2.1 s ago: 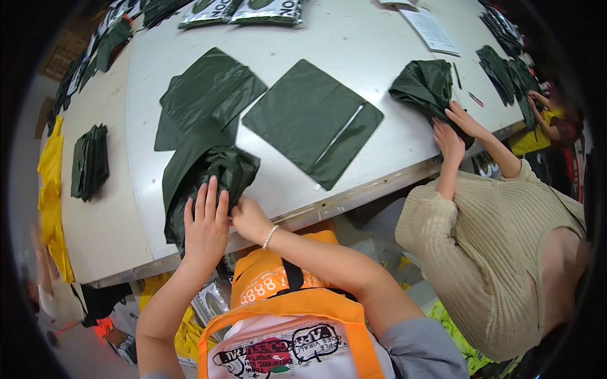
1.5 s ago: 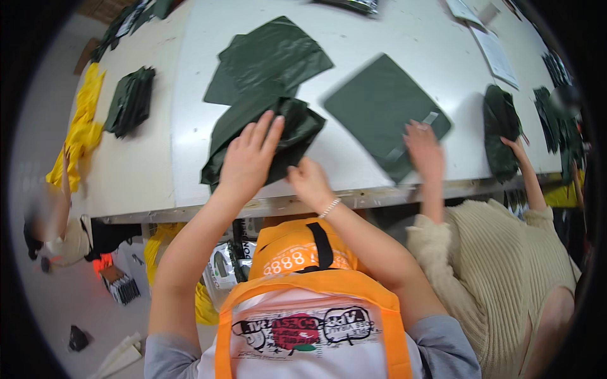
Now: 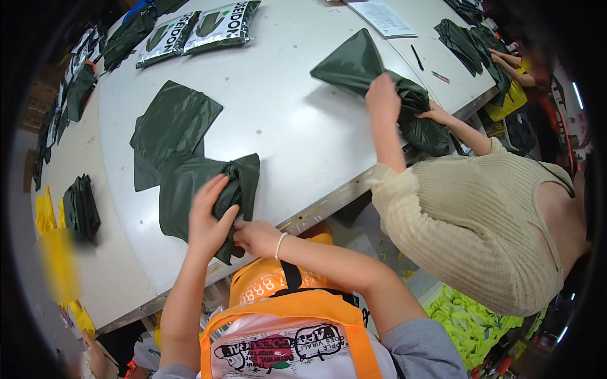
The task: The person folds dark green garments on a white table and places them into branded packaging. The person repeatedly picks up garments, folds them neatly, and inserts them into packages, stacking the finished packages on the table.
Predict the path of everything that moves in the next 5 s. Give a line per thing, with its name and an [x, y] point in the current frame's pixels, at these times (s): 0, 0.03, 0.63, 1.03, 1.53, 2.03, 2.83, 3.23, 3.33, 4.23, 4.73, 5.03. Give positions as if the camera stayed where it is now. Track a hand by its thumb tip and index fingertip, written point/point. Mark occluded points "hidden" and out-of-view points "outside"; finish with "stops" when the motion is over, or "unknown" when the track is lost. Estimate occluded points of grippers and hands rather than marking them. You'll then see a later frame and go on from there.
dark green zip pouch with POSEIDON label: [192, 189] [192, 187] [189, 198] [190, 195] [210, 193] [218, 200] [217, 211] [213, 210] [214, 209] [221, 223] [230, 213] [230, 214]
folded dark green raincoat: [232, 191] [225, 192] [223, 192] [230, 184] [248, 178] [249, 172] [246, 178] hidden hidden hidden hidden hidden
left hand: [233, 214]/[220, 185] [228, 223]/[209, 193] [224, 245]/[209, 213] [229, 227]/[228, 222] [254, 228]/[259, 214] [274, 221]/[273, 193] [266, 224]/[260, 193] [248, 186]/[229, 159] [251, 186]/[234, 161] [222, 185]/[215, 168] [216, 163]/[218, 164] [215, 159]/[218, 162]
right hand: [239, 243]/[240, 243] [239, 241]/[239, 241] [242, 226]/[242, 224] [250, 226]/[246, 225] [270, 226]/[268, 224] [275, 232]/[276, 230] [274, 217]/[281, 215] [253, 165]/[252, 157] [247, 163]/[247, 157] [229, 188]/[232, 175] [221, 160]/[221, 158] [221, 163]/[222, 161]

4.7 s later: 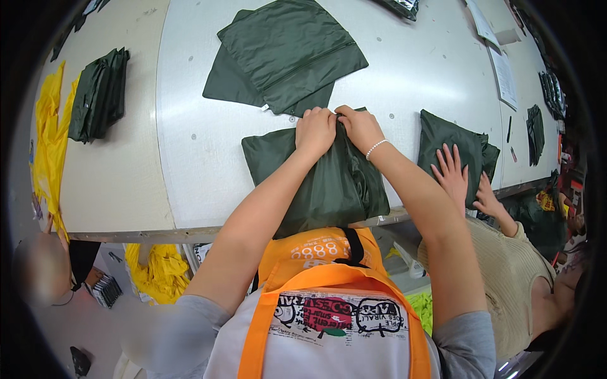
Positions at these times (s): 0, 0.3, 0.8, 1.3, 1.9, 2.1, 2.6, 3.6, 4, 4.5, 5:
dark green zip pouch with POSEIDON label: [321, 175] [319, 175] [315, 175] [325, 174] [340, 179] [322, 192] [253, 251] hidden hidden hidden hidden
dark green zip pouch with POSEIDON label: [291, 54] [291, 54] [291, 54] [291, 54] [291, 54] [291, 54] [291, 54] [265, 36] [263, 27] [259, 131] [345, 174]
folded dark green raincoat: [97, 95] [97, 95] [97, 95] [97, 95] [97, 95] [97, 95] [97, 95] [97, 95] [98, 89] [175, 78] [285, 160]
left hand: [333, 117]/[329, 116] [331, 111]/[327, 114] [350, 137]/[326, 118] [349, 130]/[328, 119] [299, 171]/[275, 151] [281, 200]/[256, 185] [244, 280]/[233, 281] [121, 113]/[91, 110] [93, 121]/[87, 94] [143, 153]/[139, 105] [299, 225]/[299, 200]
right hand: [341, 118]/[339, 114] [343, 122]/[343, 121] [355, 170]/[356, 168] [361, 215]/[359, 213] [376, 178]/[383, 172] [363, 197]/[374, 176] [270, 234]/[263, 199] [287, 111]/[287, 81] [292, 107]/[292, 84] [279, 178]/[281, 163] [339, 160]/[357, 126]

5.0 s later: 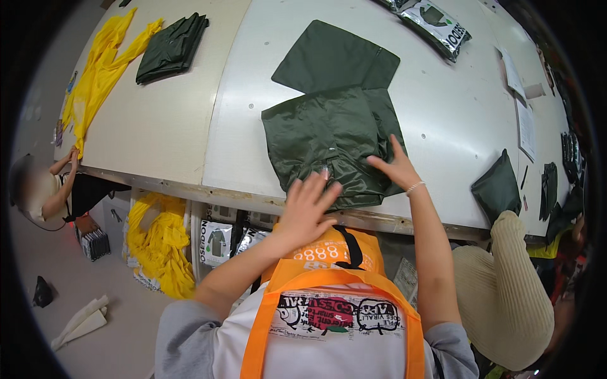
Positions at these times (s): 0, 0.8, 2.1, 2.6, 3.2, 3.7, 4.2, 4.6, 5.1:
dark green zip pouch with POSEIDON label: [381, 118] [381, 118] [331, 153] [355, 136] [376, 123] [387, 154] [411, 157] [433, 135] [381, 100]
folded dark green raincoat: [324, 147] [319, 171] [387, 157] [392, 215] [360, 175] [372, 219] [369, 214] [377, 182] [351, 157]
left hand: [323, 206]/[331, 179] [302, 205]/[280, 187] [341, 184]/[341, 177] [353, 153]/[355, 150] [324, 157]/[321, 162] [379, 203]/[367, 191] [399, 205]/[409, 198] [347, 165]/[368, 132] [326, 155]/[335, 127]
right hand: [371, 160]/[391, 139] [346, 180]/[378, 161] [390, 187]/[402, 163] [396, 253]/[408, 218] [369, 197]/[384, 165] [373, 195]/[382, 187] [372, 183]/[371, 178] [408, 159]/[417, 150] [382, 121]/[387, 117]

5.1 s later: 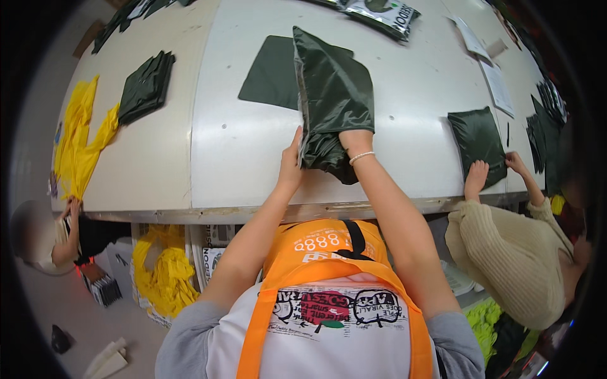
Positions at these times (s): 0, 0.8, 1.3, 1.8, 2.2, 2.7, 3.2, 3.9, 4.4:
dark green zip pouch with POSEIDON label: [332, 90] [288, 123] [283, 118] [285, 114] [279, 119] [286, 122] [292, 119] [304, 130] [312, 140]
folded dark green raincoat: [324, 153] [295, 170] [290, 166] [302, 148] [314, 128] [327, 125] [339, 124] [344, 134] [361, 148]
left hand: [299, 157]/[301, 128] [307, 178]/[310, 167] [299, 181]/[305, 172] [307, 203]/[307, 198] [306, 155]/[328, 127] [322, 163]/[334, 131] [324, 145]/[330, 110] [327, 159]/[343, 143] [341, 172]/[356, 156]
right hand: [342, 111]/[348, 107] [310, 148]/[308, 143] [274, 139]/[280, 130] [322, 168]/[319, 170] [321, 157]/[314, 160] [328, 158]/[322, 163] [347, 161]/[349, 166] [358, 164]/[366, 157] [358, 183]/[359, 175]

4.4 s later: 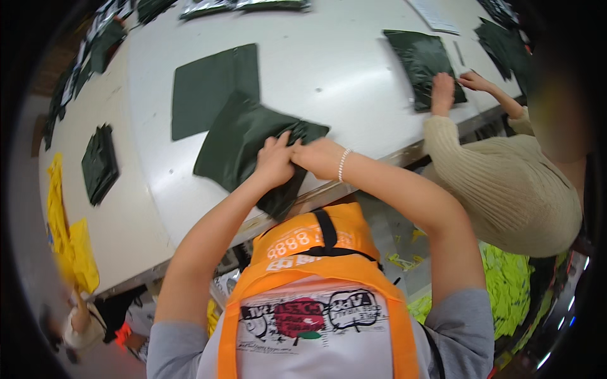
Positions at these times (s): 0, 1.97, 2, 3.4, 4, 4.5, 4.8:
dark green zip pouch with POSEIDON label: [249, 147] [280, 160] [281, 161] [286, 155] [291, 166] [293, 167] [288, 165]
folded dark green raincoat: [300, 133] [318, 140] [315, 141] hidden hidden hidden hidden
left hand: [290, 164]/[299, 142] [316, 158]/[306, 120] [314, 158]/[305, 122] [302, 107]/[297, 97] [309, 129]/[309, 118] [314, 132]/[312, 120] [317, 135]/[310, 116]
right hand: [309, 169]/[306, 161] [334, 133]/[336, 131] [331, 132]/[333, 131] [311, 107]/[311, 101] [317, 111]/[315, 111] [315, 116]/[315, 115] [310, 113]/[310, 110]

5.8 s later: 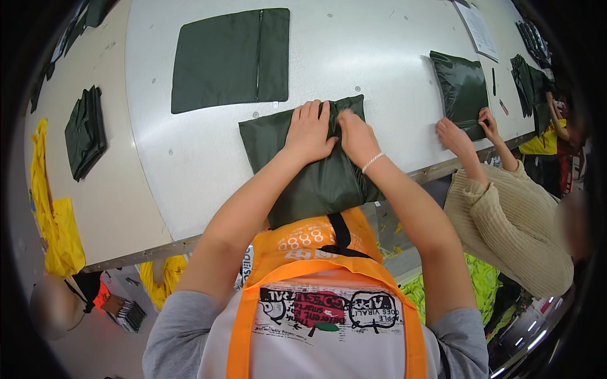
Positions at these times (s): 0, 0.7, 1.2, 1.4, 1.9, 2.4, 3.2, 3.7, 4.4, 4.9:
dark green zip pouch with POSEIDON label: [311, 161] [314, 160] [314, 156] [313, 154] [314, 156] [309, 187] [234, 301] hidden hidden hidden
dark green zip pouch with POSEIDON label: [231, 61] [231, 61] [231, 61] [231, 61] [231, 61] [231, 61] [231, 61] [310, 58] [236, 89] [226, 80]
folded dark green raincoat: [85, 133] [85, 133] [85, 133] [85, 133] [85, 133] [85, 133] [85, 133] [85, 133] [80, 112] [301, 143]
left hand: [332, 136]/[328, 103] [329, 95]/[322, 99] [334, 105]/[316, 97] [340, 124]/[316, 99] [339, 120]/[316, 103] [314, 223]/[297, 204] [240, 314]/[235, 323] [105, 152]/[101, 174] [77, 121]/[80, 117] [273, 197]/[270, 172]
right hand: [340, 127]/[341, 122] [343, 115]/[346, 116] [365, 190]/[365, 181] [357, 170]/[356, 159] [365, 191]/[366, 190] [375, 158]/[353, 165] [244, 283]/[223, 265] [321, 72]/[333, 48] [265, 131]/[265, 98] [366, 106]/[343, 117]

